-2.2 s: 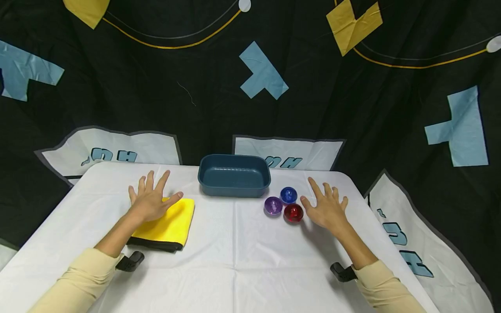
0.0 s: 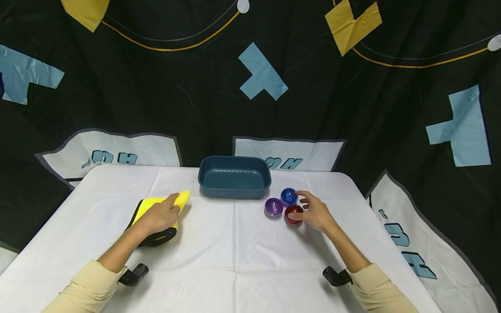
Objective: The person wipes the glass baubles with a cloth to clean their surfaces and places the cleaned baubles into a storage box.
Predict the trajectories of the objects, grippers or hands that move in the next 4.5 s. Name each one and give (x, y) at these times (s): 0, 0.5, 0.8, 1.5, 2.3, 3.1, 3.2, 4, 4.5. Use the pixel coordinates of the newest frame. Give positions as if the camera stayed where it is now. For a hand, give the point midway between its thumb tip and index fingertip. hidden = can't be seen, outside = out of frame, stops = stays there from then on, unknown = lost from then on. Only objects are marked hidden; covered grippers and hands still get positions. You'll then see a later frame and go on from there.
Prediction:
yellow cloth with black trim: (159, 219) (170, 215) (184, 208) (209, 198) (218, 202) (225, 202) stops
red glass bauble: (294, 215) (294, 215) (294, 215) (293, 214) (294, 212) (270, 194) (264, 193) (247, 193) (244, 191)
left hand: (179, 201) (183, 192) (187, 184) (207, 174) (210, 180) (217, 181) (218, 182) (222, 181) (222, 179)
right hand: (293, 203) (292, 208) (292, 210) (291, 212) (292, 209) (268, 191) (262, 189) (247, 190) (244, 187)

